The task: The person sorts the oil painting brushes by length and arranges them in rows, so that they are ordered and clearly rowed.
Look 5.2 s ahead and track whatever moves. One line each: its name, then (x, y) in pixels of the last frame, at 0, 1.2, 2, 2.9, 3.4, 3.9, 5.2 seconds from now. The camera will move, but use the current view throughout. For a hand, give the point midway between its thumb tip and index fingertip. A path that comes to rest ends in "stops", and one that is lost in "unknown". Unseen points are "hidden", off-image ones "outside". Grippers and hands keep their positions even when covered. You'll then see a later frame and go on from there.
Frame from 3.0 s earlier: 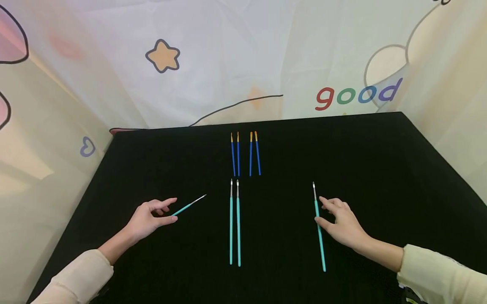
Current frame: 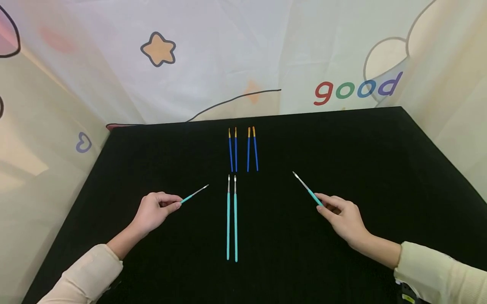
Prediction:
long teal paintbrush: (174, 206) (190, 209) (201, 213) (224, 217) (236, 213) (243, 212) (247, 216)
long teal paintbrush: (326, 212) (317, 206) (308, 208) (291, 208) (284, 210) (278, 212) (264, 216)
left hand: (189, 200) (204, 199) (217, 200) (231, 199) (241, 196) (247, 195) (251, 196)
right hand: (313, 197) (305, 192) (300, 194) (287, 195) (280, 196) (275, 195) (264, 200)

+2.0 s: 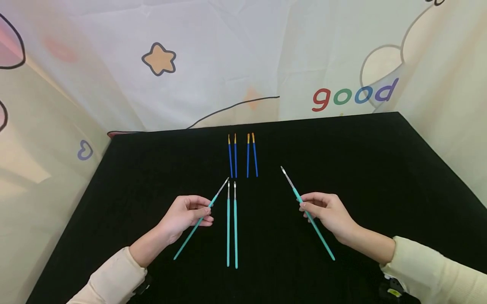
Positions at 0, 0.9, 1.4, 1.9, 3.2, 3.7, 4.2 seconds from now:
long teal paintbrush: (201, 219) (223, 223) (235, 218) (242, 218) (246, 221) stops
long teal paintbrush: (307, 213) (290, 213) (283, 215) (277, 217) (264, 221) (262, 220) (258, 222)
left hand: (217, 205) (231, 204) (240, 202) (246, 200) (250, 201) stops
right hand: (299, 199) (286, 200) (279, 201) (274, 200) (263, 205) stops

